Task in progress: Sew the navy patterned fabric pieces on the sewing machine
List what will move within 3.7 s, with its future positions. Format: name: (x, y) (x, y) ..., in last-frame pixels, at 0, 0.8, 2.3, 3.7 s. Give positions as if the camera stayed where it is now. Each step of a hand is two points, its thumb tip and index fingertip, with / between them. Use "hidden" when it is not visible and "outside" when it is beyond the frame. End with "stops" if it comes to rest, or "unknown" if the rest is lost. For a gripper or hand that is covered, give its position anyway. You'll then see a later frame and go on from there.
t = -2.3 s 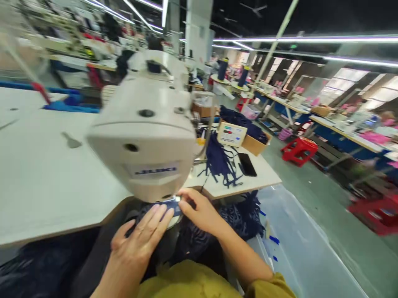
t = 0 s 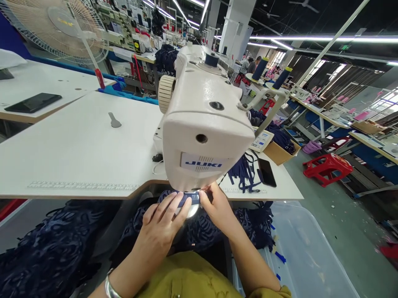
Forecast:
navy patterned fabric piece: (194, 215) (199, 241) (227, 225) (257, 229)
hinged white bobbin cover: hidden (186, 220) (183, 220) (193, 215)
left hand: (177, 217)/(191, 202) (187, 241)/(171, 256) (174, 209)/(176, 201) (190, 216)/(184, 211)
right hand: (202, 193)/(200, 191) (214, 217)/(217, 238) (265, 209)/(261, 207) (202, 235)/(196, 243)

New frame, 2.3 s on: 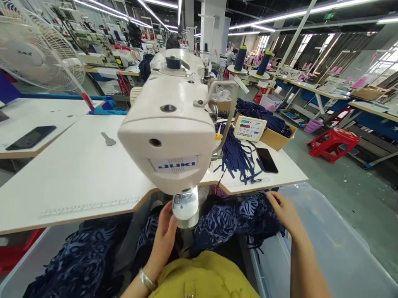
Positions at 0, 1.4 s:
navy patterned fabric piece: (233, 219) (261, 218)
hinged white bobbin cover: (187, 222) (195, 215)
left hand: (176, 213)/(178, 205) (192, 216)/(187, 213)
right hand: (267, 196)/(264, 196) (206, 232)/(202, 241)

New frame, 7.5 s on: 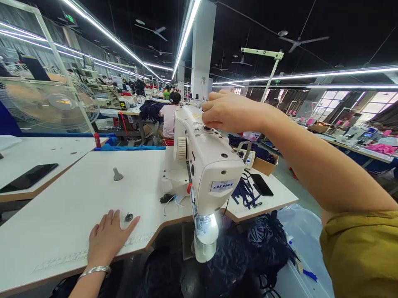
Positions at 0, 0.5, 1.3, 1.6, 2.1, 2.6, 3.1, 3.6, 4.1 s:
metal bobbin case: (129, 218) (129, 218) (163, 241) (183, 254) (200, 256) (217, 258) (216, 257) (225, 287) (218, 264)
bobbin full of navy thread: hidden hidden (266, 162) (241, 227) (232, 240) (221, 256) (220, 255) hidden hidden
right hand: (208, 123)/(214, 127) (219, 124)/(220, 127) (274, 141)/(255, 149) (250, 203)/(238, 208) (247, 226)/(227, 228) (236, 251)/(231, 255) (239, 260)/(231, 267) (227, 237)/(226, 237) unknown

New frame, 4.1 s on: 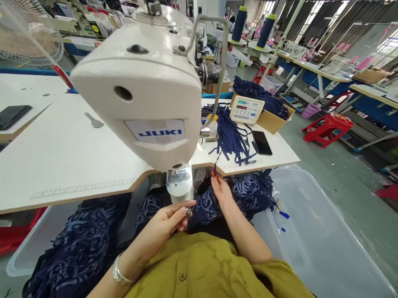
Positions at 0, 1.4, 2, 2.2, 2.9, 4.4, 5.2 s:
metal bobbin case: (188, 213) (194, 214) (188, 206) (188, 207) (186, 210) (176, 201) hidden
left hand: (188, 209)/(195, 203) (194, 208)/(200, 204) (191, 208)/(193, 200) (190, 210)/(190, 209) (182, 205)/(188, 209) (178, 204)/(177, 200) (182, 186)/(168, 191)

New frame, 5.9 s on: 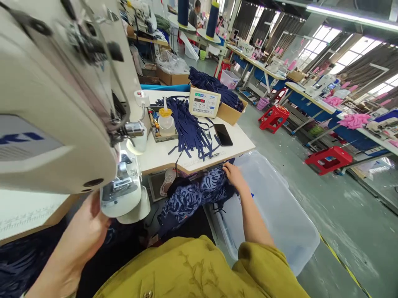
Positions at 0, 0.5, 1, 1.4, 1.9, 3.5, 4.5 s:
navy patterned fabric piece: (194, 195) (180, 217) (137, 242) (128, 240) (138, 215) (143, 214) (143, 212)
right hand: (223, 168)/(221, 169) (177, 209)/(176, 211) (163, 216)/(165, 216) (161, 200)/(161, 200) (129, 189)/(134, 190) (133, 173)/(128, 177) (131, 172)/(124, 176)

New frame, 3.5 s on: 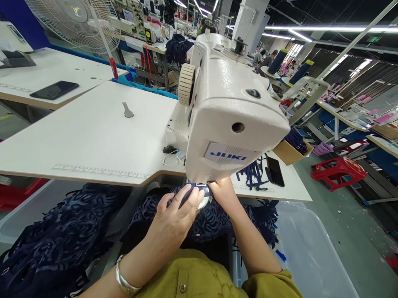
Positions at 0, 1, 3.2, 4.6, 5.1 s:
navy patterned fabric piece: (204, 214) (204, 213) (227, 214) (204, 233) (198, 238)
navy strap: hidden hidden (57, 187) (202, 211) (196, 221)
left hand: (198, 209)/(206, 195) (198, 208)/(205, 195) (81, 176)/(79, 180) (194, 220)/(200, 210) (190, 225)/(189, 232)
right hand: (208, 177)/(204, 178) (209, 175)/(203, 176) (269, 189)/(268, 188) (211, 210)/(201, 207) (202, 226)/(195, 224)

